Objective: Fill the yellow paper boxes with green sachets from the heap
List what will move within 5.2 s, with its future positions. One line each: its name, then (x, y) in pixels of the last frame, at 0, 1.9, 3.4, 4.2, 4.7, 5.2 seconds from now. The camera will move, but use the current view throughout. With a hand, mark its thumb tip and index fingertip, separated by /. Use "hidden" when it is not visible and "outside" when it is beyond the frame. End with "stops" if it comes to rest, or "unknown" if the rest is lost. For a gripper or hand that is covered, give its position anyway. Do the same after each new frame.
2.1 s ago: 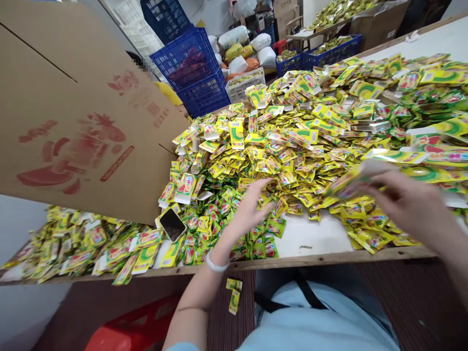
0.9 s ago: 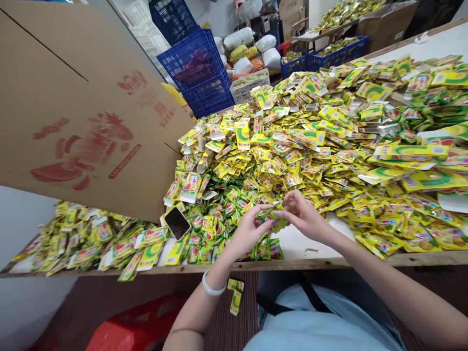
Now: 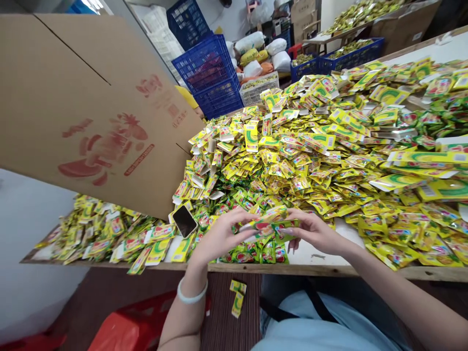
small stack of sachets: hidden (307, 213) (293, 234) (292, 204) (299, 188) (301, 194)
yellow paper box: hidden hidden hidden (279, 191) (277, 201) (283, 206)
left hand: (250, 223)/(252, 214) (276, 227)/(272, 213) unknown
right hand: (288, 230)/(281, 229) (315, 205)/(321, 202) (295, 235)/(296, 232) (284, 211)/(279, 199) (291, 193)/(293, 189) (293, 201)/(297, 201)

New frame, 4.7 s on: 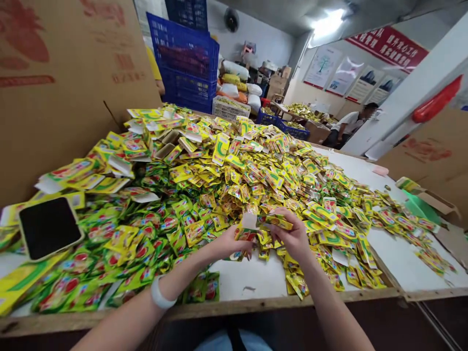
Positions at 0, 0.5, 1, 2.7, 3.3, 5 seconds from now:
small stack of sachets: (279, 221) (276, 229) (267, 231) hidden hidden hidden
yellow paper box: (247, 231) (249, 238) (250, 246) (326, 218) hidden hidden
left hand: (259, 247)/(254, 240) (264, 250)/(262, 246) (264, 269)/(257, 258) (233, 243)/(235, 228) (227, 207)/(230, 212) (247, 225)/(251, 208)
right hand: (270, 225)/(270, 221) (267, 235)/(268, 236) (260, 238)/(265, 233) (329, 220)/(334, 215) (274, 208)/(269, 210) (275, 195)/(273, 195)

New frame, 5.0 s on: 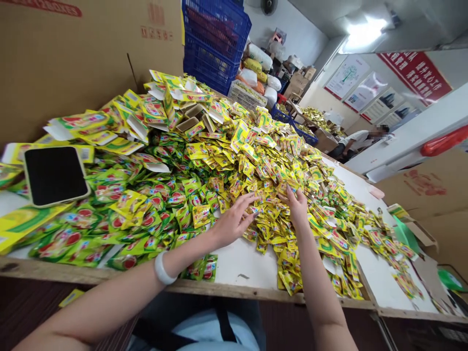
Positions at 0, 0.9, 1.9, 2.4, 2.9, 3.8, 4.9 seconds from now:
yellow paper box: (290, 187) (249, 259) (262, 237) (298, 228) hidden hidden hidden
small stack of sachets: hidden hidden hidden hidden hidden (230, 261) (264, 221)
left hand: (255, 216)/(262, 200) (260, 254)/(256, 264) (269, 268)/(258, 258) unknown
right hand: (286, 192)/(282, 192) (284, 284)/(271, 285) (274, 239)/(273, 236) (303, 234)/(300, 236) (253, 211)/(253, 212) (238, 267)/(239, 250) (259, 227)/(256, 219)

